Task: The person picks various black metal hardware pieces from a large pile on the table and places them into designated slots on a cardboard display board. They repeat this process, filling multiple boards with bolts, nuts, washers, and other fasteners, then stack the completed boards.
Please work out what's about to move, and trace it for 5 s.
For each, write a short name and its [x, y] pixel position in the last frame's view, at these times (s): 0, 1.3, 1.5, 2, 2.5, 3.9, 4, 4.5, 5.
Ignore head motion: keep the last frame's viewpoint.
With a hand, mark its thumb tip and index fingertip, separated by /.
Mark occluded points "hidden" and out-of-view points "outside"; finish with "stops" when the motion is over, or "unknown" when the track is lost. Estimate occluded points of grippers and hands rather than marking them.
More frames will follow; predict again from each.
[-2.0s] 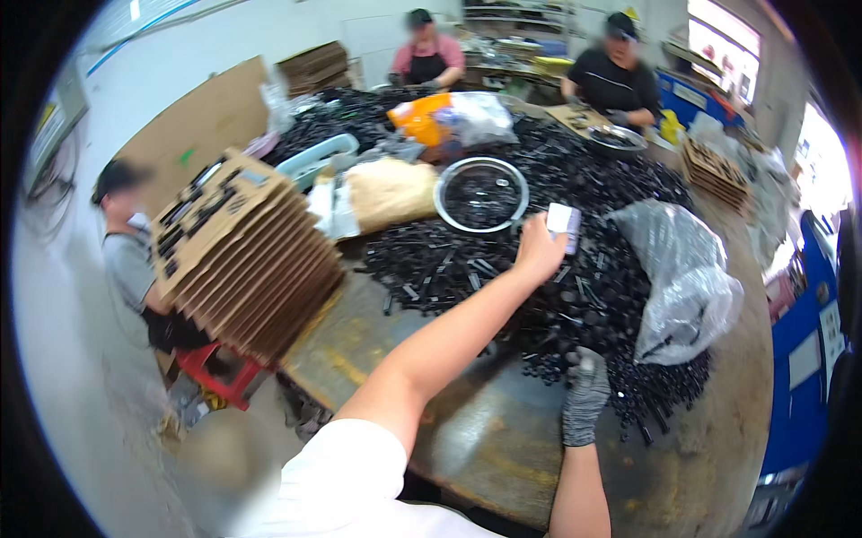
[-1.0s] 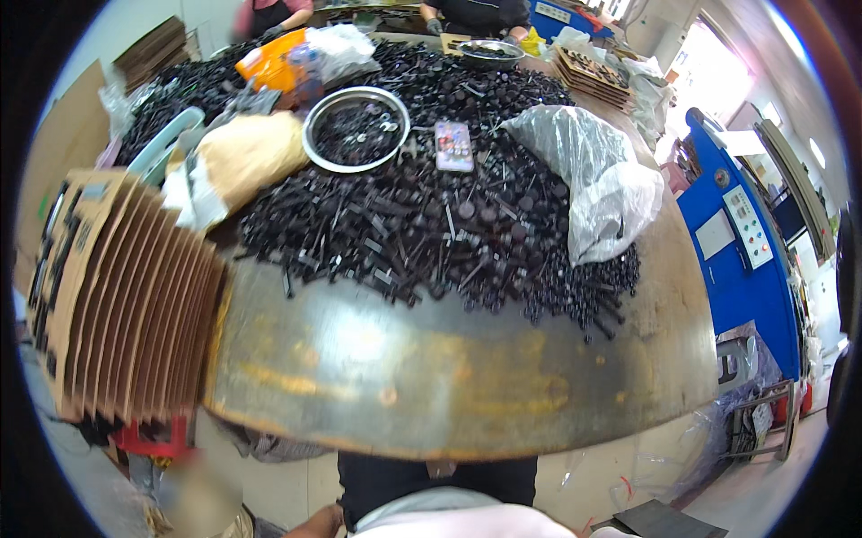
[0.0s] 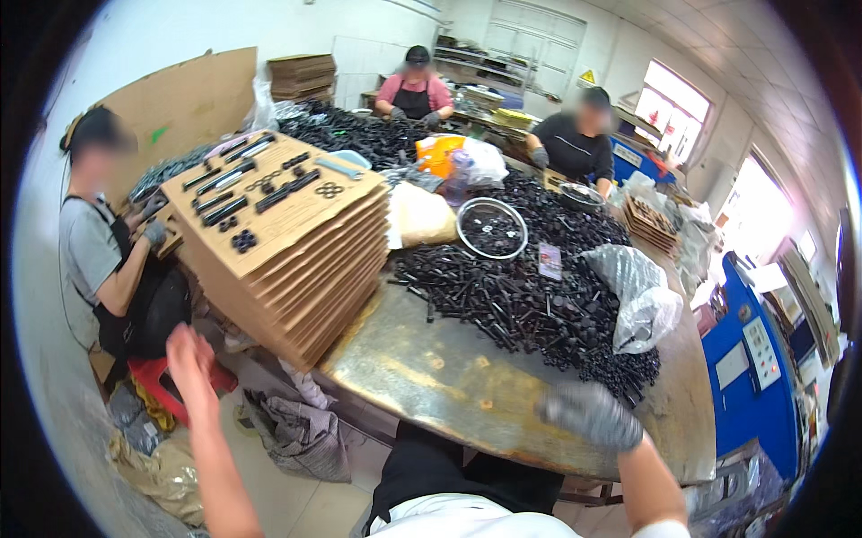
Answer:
cardboard hardware display board: [267, 195] [298, 192] [359, 211] [470, 286] [455, 393] [466, 405] stops
left hand: [183, 338]/[183, 326] [180, 180]/[189, 183] [214, 187]/[223, 187] [332, 263]/[339, 254] [372, 416]/[366, 397] [417, 360]/[412, 378] [472, 347]/[469, 352] [556, 354]/[554, 345] [546, 347]/[548, 343]
right hand: [550, 411]/[543, 403] [405, 154]/[396, 147] [471, 163]/[456, 157] [587, 262]/[573, 249] [544, 359]/[534, 348] [585, 376]/[599, 357] [581, 387]/[592, 367] [591, 399]/[601, 387] [592, 392]/[600, 380]

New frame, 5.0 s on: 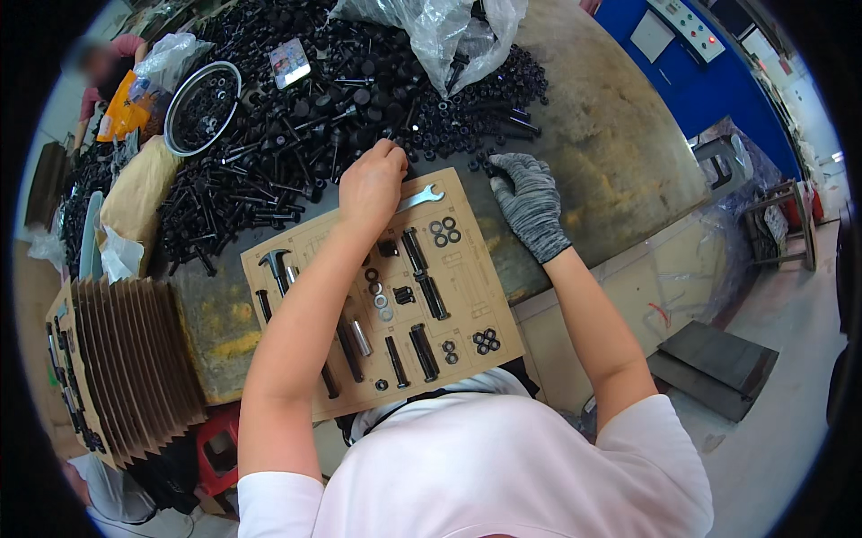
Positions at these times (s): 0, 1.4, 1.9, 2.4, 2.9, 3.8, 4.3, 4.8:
black bolt with large round head: hidden [478, 275] [474, 294] stops
left hand: [402, 171]/[403, 164] [459, 266]/[446, 250] [458, 270]/[441, 254] [451, 368]/[442, 342] [461, 365]/[454, 338] [258, 196]/[262, 175] [268, 209]/[267, 191] [300, 224]/[300, 216]
right hand: [500, 179]/[500, 159] [490, 304]/[487, 289] [492, 320]/[485, 308] [497, 306]/[492, 279] [503, 292]/[497, 273] [291, 156]/[280, 148] [294, 193]/[289, 189] [302, 190]/[297, 187]

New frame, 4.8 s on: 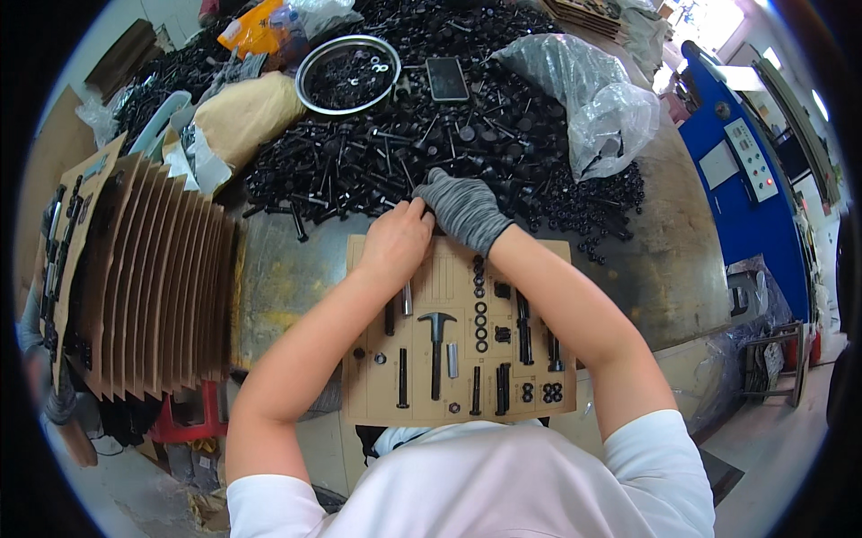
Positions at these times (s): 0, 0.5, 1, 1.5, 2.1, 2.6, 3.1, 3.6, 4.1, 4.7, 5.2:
cardboard hardware display board: [461, 334] [461, 334] [461, 334] [461, 334] [461, 334] [461, 334] [457, 326] [460, 321] [462, 321] [475, 332] [478, 327]
left hand: [418, 233]/[420, 226] [407, 237]/[407, 226] [442, 303]/[438, 301] [439, 299]/[439, 238] [436, 301]/[445, 235] [436, 286]/[439, 238] [331, 320]/[329, 295] [332, 316]/[332, 292] [334, 318]/[334, 296] [410, 275]/[413, 258] [524, 259]/[520, 246]
right hand: [431, 203]/[423, 197] [460, 176]/[462, 169] [450, 255]/[433, 248] [451, 246]/[452, 236] [450, 249]/[453, 240] [457, 242]/[455, 232] [587, 381]/[580, 387] [568, 241]/[610, 205] [610, 198]/[623, 187] [586, 373]/[564, 383] [575, 395]/[539, 397]

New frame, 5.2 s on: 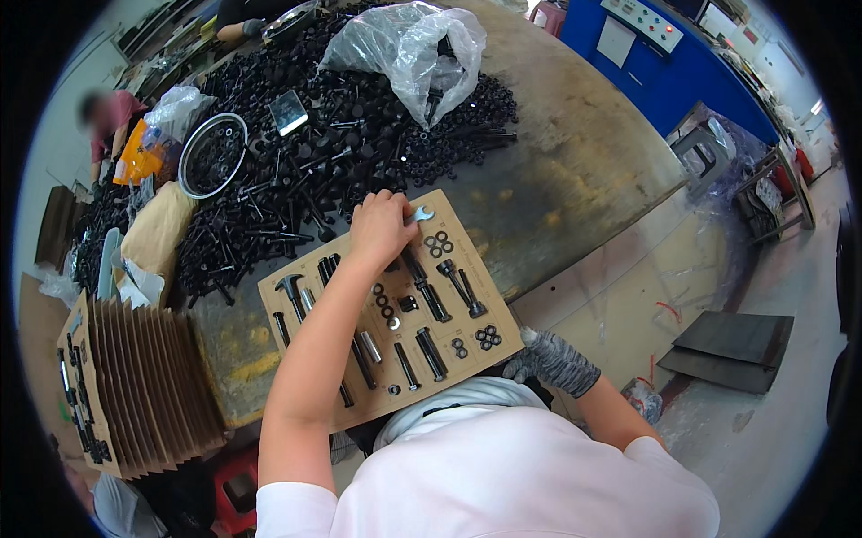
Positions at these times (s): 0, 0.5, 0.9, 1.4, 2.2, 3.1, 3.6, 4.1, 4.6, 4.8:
cardboard hardware display board: hidden hidden hidden hidden hidden [78, 438] [88, 409] [94, 407] [84, 408] [87, 408]
left hand: [410, 225]/[402, 216] [287, 268]/[278, 254] [267, 339]/[260, 325] [264, 324]/[271, 310] [286, 308]/[304, 295] [105, 440]/[97, 432] [98, 458]/[99, 452] [96, 457]/[100, 456] [84, 461]/[89, 461] [84, 460]/[88, 460]
right hand: [525, 328]/[500, 345] [511, 348]/[489, 345] [515, 347]/[494, 340] [530, 343]/[516, 333] [570, 322]/[566, 321] [306, 225]/[323, 205] [71, 351]/[72, 345] [86, 333]/[83, 332] [65, 346]/[60, 342] [59, 348]/[55, 339]

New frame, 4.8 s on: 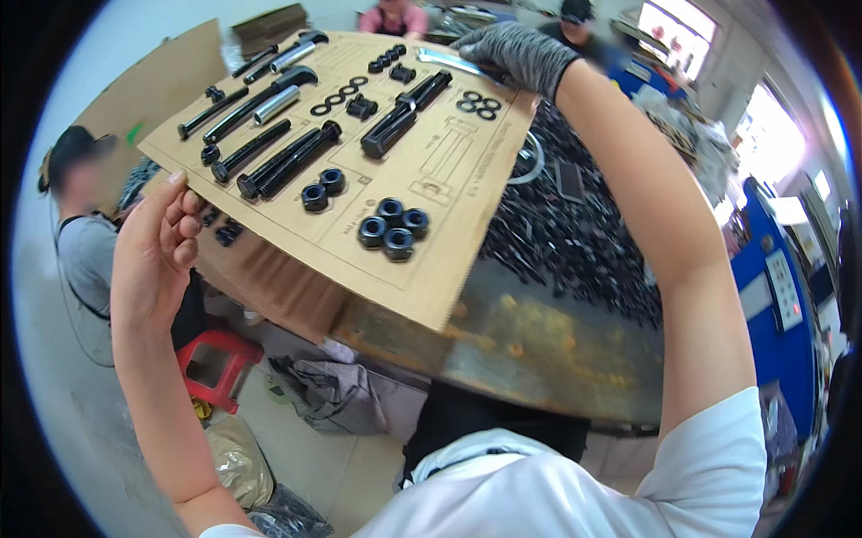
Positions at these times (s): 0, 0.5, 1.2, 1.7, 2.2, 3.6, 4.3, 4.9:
cardboard hardware display board: [357, 155] [565, 324] [556, 378] stops
black bolt with large round head: hidden hidden hidden hidden hidden hidden [646, 382] [627, 393]
black bolt with large round head: hidden hidden hidden hidden hidden hidden [657, 389] [628, 407]
left hand: [176, 170]/[185, 189] [466, 369]/[471, 395] [513, 442]/[513, 451] [487, 441]/[488, 456] [566, 338]/[564, 339] [562, 284]/[565, 273] [622, 392]/[636, 384] [616, 379]/[622, 374]
right hand: [437, 57]/[430, 41] [644, 241]/[635, 233] [612, 318]/[605, 313] [593, 369]/[587, 359] [607, 357]/[604, 347] [605, 270]/[608, 258] [649, 402]/[660, 390] [625, 429]/[629, 420]

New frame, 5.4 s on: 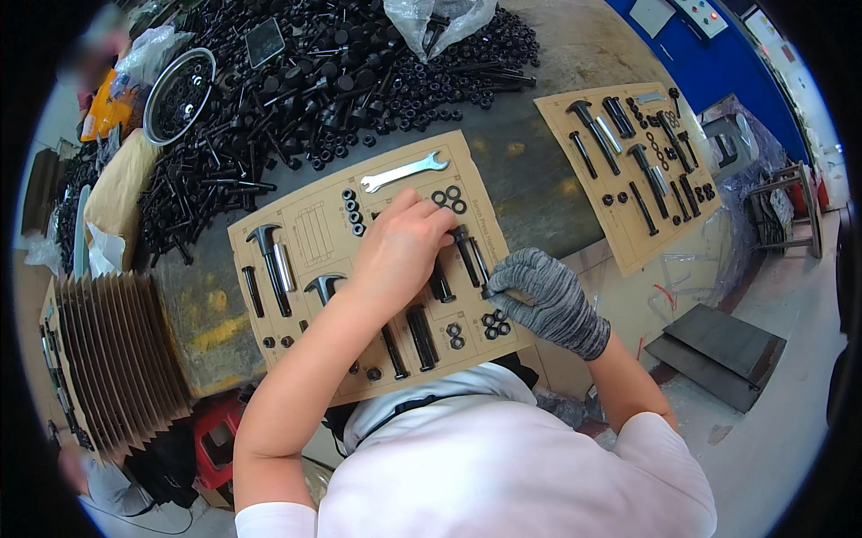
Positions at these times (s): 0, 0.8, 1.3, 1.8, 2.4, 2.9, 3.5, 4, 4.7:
left hand: [442, 239]/[449, 226] [349, 220]/[345, 196] [253, 207]/[254, 197] [257, 190]/[259, 181] [311, 220]/[291, 198] [308, 218]/[289, 197] [322, 245]/[299, 177] [323, 261]/[299, 186] [223, 285]/[225, 274]
right hand: [498, 301]/[497, 289] [508, 262]/[502, 241] [282, 107]/[272, 103] [260, 142]/[264, 127] [254, 128]/[259, 113] [308, 189]/[312, 168] [322, 180]/[331, 169] [325, 202]/[331, 188] [541, 260]/[538, 243]

